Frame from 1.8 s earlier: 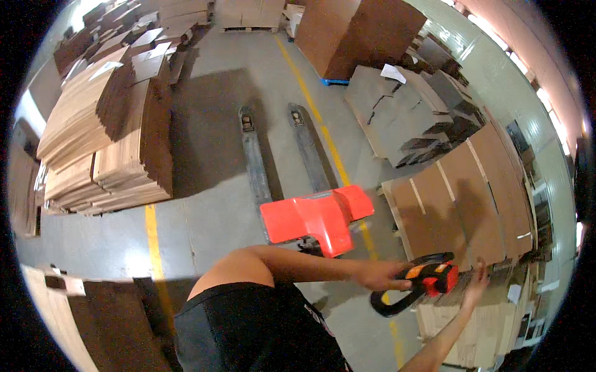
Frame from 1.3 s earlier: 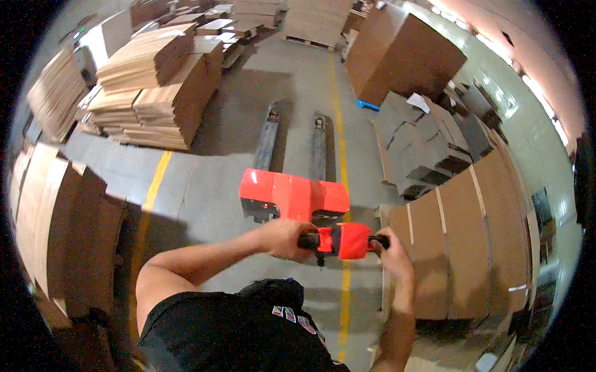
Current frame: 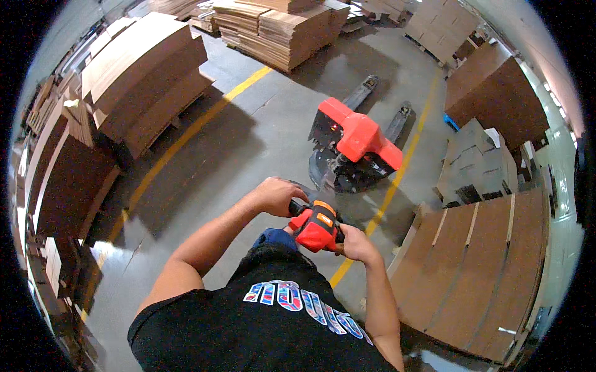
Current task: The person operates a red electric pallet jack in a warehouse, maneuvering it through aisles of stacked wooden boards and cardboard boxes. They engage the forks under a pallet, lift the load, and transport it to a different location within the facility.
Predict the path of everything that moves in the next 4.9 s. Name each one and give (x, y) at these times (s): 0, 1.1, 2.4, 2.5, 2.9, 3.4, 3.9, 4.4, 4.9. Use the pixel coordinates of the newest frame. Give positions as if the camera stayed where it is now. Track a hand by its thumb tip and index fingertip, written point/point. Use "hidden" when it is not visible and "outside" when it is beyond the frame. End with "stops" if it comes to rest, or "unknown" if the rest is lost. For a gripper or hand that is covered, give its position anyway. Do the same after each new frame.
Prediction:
red electric pallet jack: (358, 139) (359, 157) (349, 173) (349, 173) (341, 188) (276, 231) (348, 242) (322, 333) (320, 319)
left hand: (295, 214)/(305, 201) (319, 227)/(336, 208) (334, 223)/(349, 196) (334, 224)/(348, 197) (342, 231)/(350, 215) (255, 304)/(265, 290) (275, 317)/(290, 302) (208, 332)/(223, 324) (224, 281)/(247, 273)
right hand: (330, 246)/(332, 232) (352, 267)/(356, 256) (371, 246)/(378, 245) (370, 248)/(378, 246) (326, 262)/(332, 260) (308, 323)/(309, 320) (319, 344)/(320, 336) outside (261, 338)/(242, 344)

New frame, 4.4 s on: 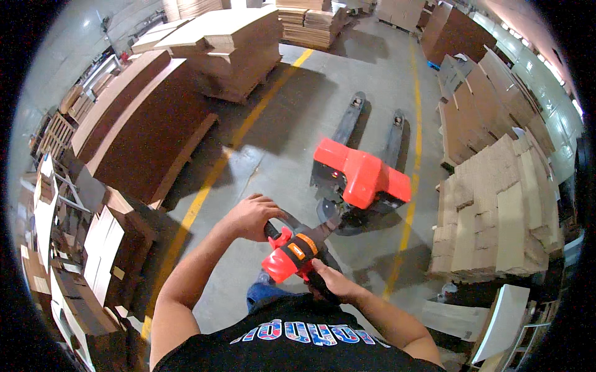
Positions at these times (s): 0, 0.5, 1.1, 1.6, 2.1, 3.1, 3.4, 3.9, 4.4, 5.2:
red electric pallet jack: (361, 179) (360, 183) (364, 175) (379, 172) (396, 170) (399, 168) (402, 167) (417, 169) (418, 164) (418, 160)
left hand: (271, 230)/(286, 216) (283, 187)/(301, 174) (302, 184)/(318, 173) (286, 188)/(301, 179) (274, 182)/(292, 165) (280, 167)/(300, 157) (304, 167)/(320, 160) (371, 215)/(375, 205) (411, 241)/(414, 230) (402, 236)/(404, 225)
right hand: (316, 259)/(306, 277) (317, 221)/(301, 243) (331, 221)/(327, 239) (317, 223)/(313, 241) (301, 220)/(296, 234) (320, 198)/(311, 219) (342, 194)/(334, 215) (410, 234)/(405, 244) (454, 240)/(448, 257) (452, 233)/(451, 251)

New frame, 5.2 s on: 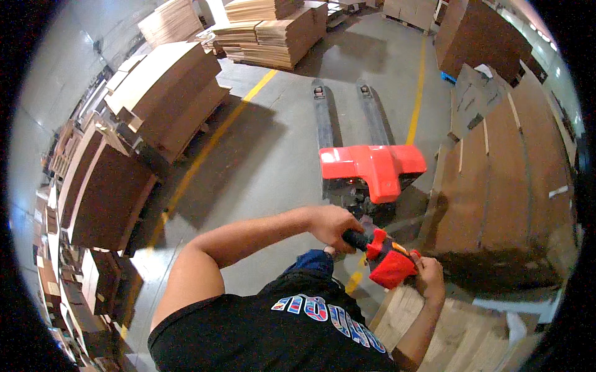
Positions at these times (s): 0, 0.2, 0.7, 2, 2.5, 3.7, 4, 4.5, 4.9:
red electric pallet jack: (373, 170) (369, 171) (362, 156) (329, 151) (324, 153) (316, 147) (309, 157) (328, 157) (326, 165)
left hand: (347, 252)/(353, 240) (354, 257)/(357, 248) (344, 207)/(344, 193) (285, 223)/(294, 209) (284, 222)/(292, 209) (293, 212)/(295, 200) (300, 228)/(305, 213) (331, 216)/(330, 207) (336, 237)/(342, 225)
right hand: (411, 251)/(414, 269) (416, 256)/(419, 271) (403, 206)/(405, 224) (358, 196)/(342, 205) (338, 217)/(334, 210) (347, 190)/(340, 200) (362, 206)/(352, 212) (396, 185)/(392, 205) (397, 204)/(397, 203)

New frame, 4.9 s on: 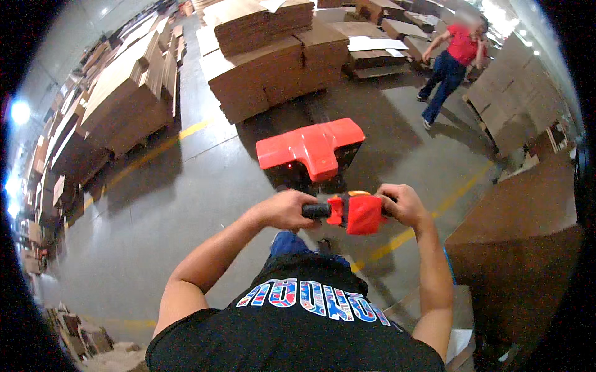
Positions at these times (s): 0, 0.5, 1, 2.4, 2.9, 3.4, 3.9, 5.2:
red electric pallet jack: (312, 149) (286, 142) (297, 148) (370, 146) (365, 145) (347, 135) (361, 147) (362, 189)
left hand: (312, 221)/(318, 211) (257, 206)/(254, 198) (245, 237)/(247, 221) (347, 247)/(320, 226) (362, 220)/(343, 208) (359, 232)/(347, 220) (355, 220)/(342, 208) (366, 275)/(358, 257)
right hand: (376, 197)/(376, 197) (322, 182)/(324, 199) (316, 204)/(327, 227) (397, 204)/(382, 199) (401, 184)/(385, 183) (403, 206)/(390, 194) (395, 200)/(385, 191) (403, 242)/(403, 253)

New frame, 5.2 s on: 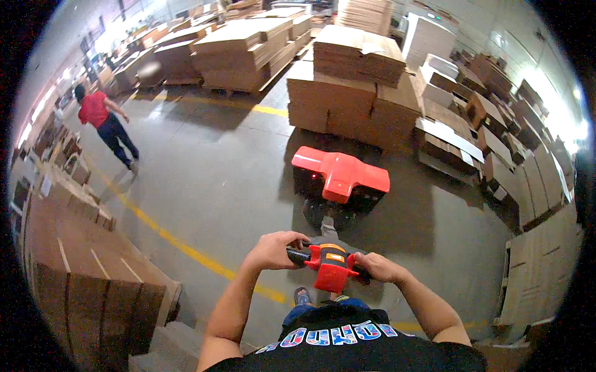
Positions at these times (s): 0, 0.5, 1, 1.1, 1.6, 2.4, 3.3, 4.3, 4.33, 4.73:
red electric pallet jack: (340, 176) (345, 171) (351, 152) (355, 150) (356, 144) (361, 144) (359, 140) stops
left hand: (302, 264)/(306, 240) (299, 238)/(301, 217) (284, 232)/(285, 212) (282, 239)/(277, 214) (263, 323)/(247, 319) (273, 295)/(266, 291) (272, 288)/(267, 284) (273, 295)/(271, 292) (274, 295)/(271, 293) (272, 300)/(269, 295)
right hand: (355, 252)/(353, 274) (351, 225)/(348, 246) (324, 247)/(332, 248) (323, 251)/(330, 249) (326, 224)/(329, 235) (333, 215)/(324, 208) (340, 210)/(334, 199) (333, 229)/(330, 204) stops

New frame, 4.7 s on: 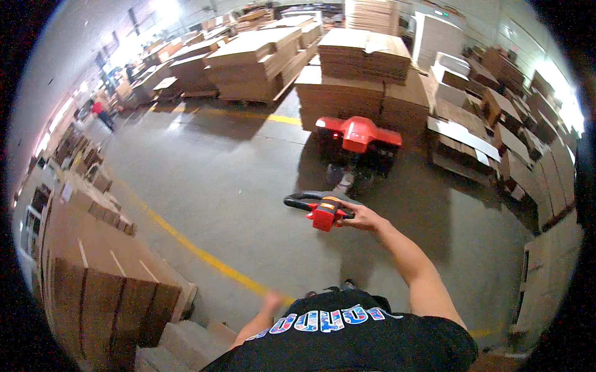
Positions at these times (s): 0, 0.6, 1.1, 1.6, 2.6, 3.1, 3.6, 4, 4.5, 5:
red electric pallet jack: (358, 136) (362, 141) (364, 142) (359, 135) (413, 126) (453, 163) (489, 201) (512, 210) (552, 212) (561, 209)
pallet stacked with wooden boards: (363, 84) (365, 89) (365, 87) (362, 82) (447, 77) (508, 111) (545, 134) (552, 139) hidden hidden
left hand: (283, 298)/(280, 293) (292, 298)/(286, 295) (292, 298)/(286, 295) (284, 295)/(280, 294) (396, 328)/(388, 328) (451, 329)/(443, 330) (501, 314)/(497, 318) (537, 304)/(538, 308) (559, 273)/(557, 279) (565, 256)/(565, 261)
right hand: (338, 225)/(336, 199) (358, 224)/(361, 207) (363, 228)/(367, 225) (334, 224)/(338, 223) (352, 224)/(348, 224) (449, 304)/(439, 292) (527, 298)/(517, 301) (555, 267)/(548, 273) unknown

